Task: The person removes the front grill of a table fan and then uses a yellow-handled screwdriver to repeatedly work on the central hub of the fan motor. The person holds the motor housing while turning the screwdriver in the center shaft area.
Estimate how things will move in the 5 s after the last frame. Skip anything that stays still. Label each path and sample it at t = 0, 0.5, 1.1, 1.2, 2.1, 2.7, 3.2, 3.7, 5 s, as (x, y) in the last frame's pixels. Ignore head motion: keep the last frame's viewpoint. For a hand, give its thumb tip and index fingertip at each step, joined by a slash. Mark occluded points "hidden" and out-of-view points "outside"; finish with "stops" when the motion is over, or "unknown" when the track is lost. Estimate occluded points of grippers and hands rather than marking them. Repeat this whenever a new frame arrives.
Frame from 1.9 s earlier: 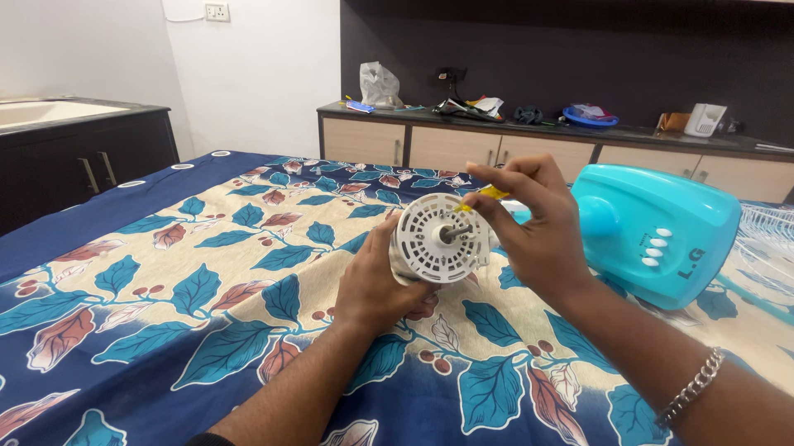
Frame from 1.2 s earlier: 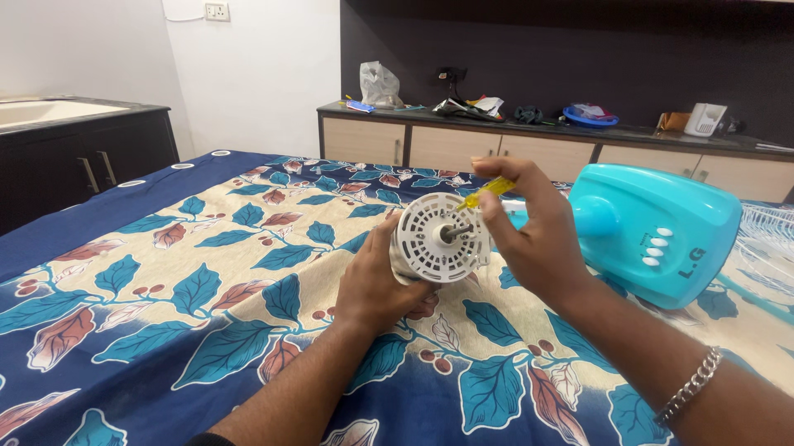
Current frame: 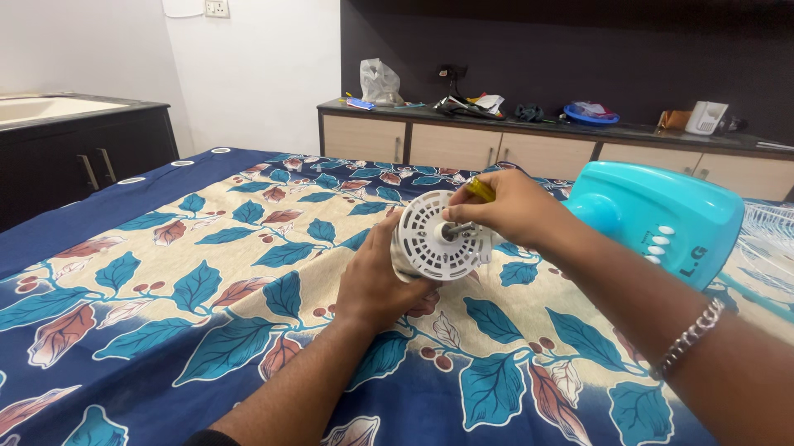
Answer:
yellow-handled screwdriver: (481, 191) (467, 185) (477, 183) (487, 181) (611, 314) (607, 250) (524, 253) (515, 260) (488, 257)
right hand: (446, 216)/(452, 212) (442, 219)/(451, 213) (453, 213)/(460, 213) (457, 210)/(464, 208) (583, 327)/(580, 330) (617, 235)/(599, 263) (507, 253)/(509, 239) (500, 264)/(501, 251) (470, 248)/(478, 259)

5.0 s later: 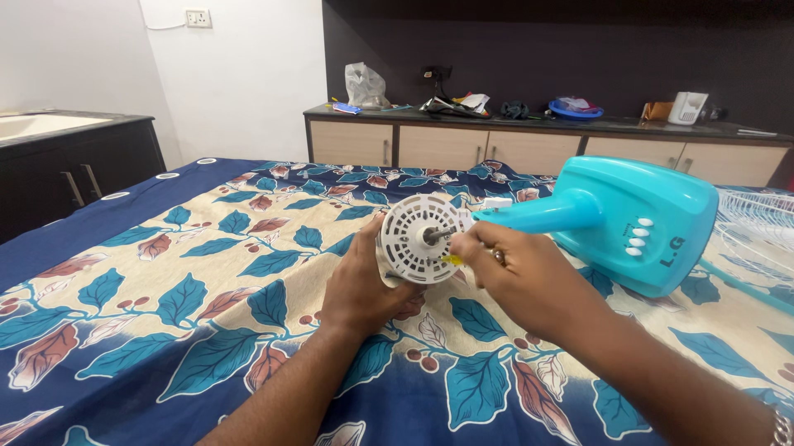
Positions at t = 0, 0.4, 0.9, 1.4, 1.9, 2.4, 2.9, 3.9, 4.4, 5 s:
right hand: (450, 248)/(460, 259) (447, 265)/(476, 249) (449, 262)/(458, 244) (460, 266)/(455, 235) (470, 263)/(456, 233) (472, 262)/(497, 234) (459, 269)/(454, 223) (470, 261)/(463, 218) (467, 265)/(462, 223) (471, 266)/(460, 227)

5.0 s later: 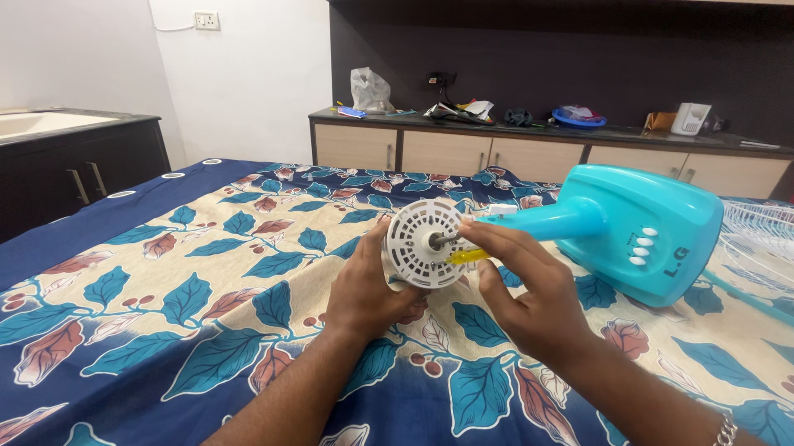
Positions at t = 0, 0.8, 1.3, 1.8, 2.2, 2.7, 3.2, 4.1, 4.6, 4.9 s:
yellow-handled screwdriver: (468, 256) (465, 256) (469, 256) (469, 254) (475, 262) (478, 254) (484, 259) (483, 262) (465, 257) (465, 257)
right hand: (476, 271)/(466, 232) (470, 263)/(467, 230) (470, 268)/(466, 231) (467, 270)/(465, 233) (477, 273)/(469, 241) (487, 265)/(481, 240) (490, 265)/(483, 227) (441, 278)/(447, 271) (433, 269)/(443, 270) (431, 267)/(440, 272)

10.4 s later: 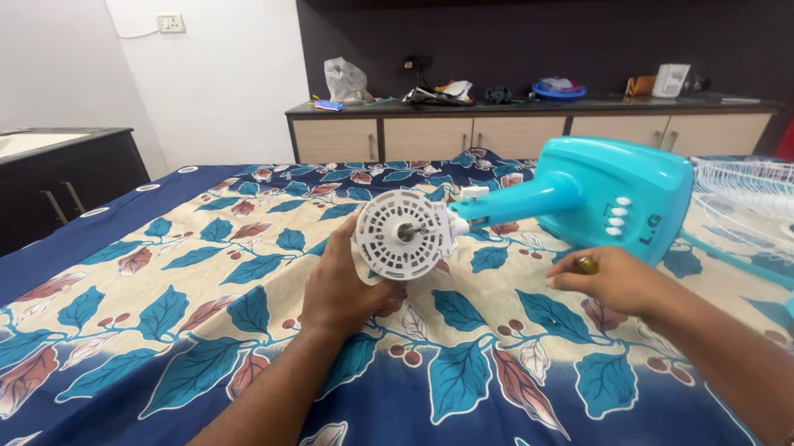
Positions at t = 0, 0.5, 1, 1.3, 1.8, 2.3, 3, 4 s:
yellow-handled screwdriver: (586, 264) (600, 281) (602, 236) (505, 212) (420, 234) (417, 220) (423, 199) (409, 197)
turquoise table fan with white motor housing: (546, 195) (550, 193) (551, 196) (540, 204) (527, 217) (527, 206) stops
right hand: (555, 282)/(554, 282) (569, 302)/(570, 304) (561, 243)/(552, 241) (537, 151)/(511, 185) (400, 232)/(411, 227) (393, 225)/(406, 206) (414, 200)/(439, 188) (396, 189)/(414, 178)

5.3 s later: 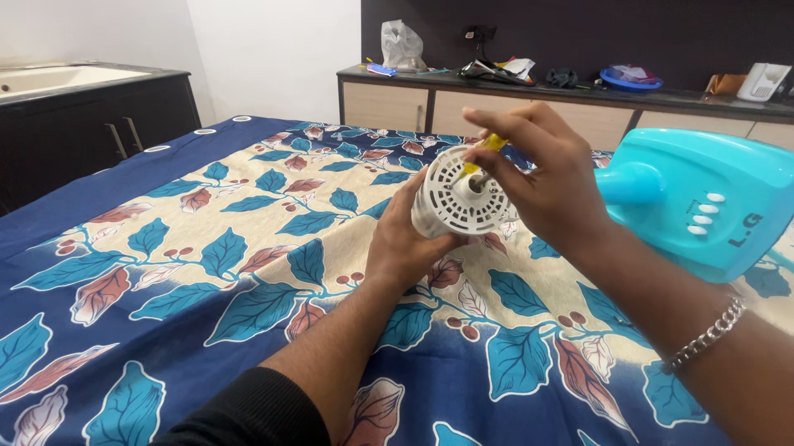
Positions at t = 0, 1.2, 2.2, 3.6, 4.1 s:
right hand: (474, 157)/(470, 110) (487, 155)/(481, 101) (494, 164)/(494, 128) (491, 176)/(493, 112) (487, 172)/(494, 116)

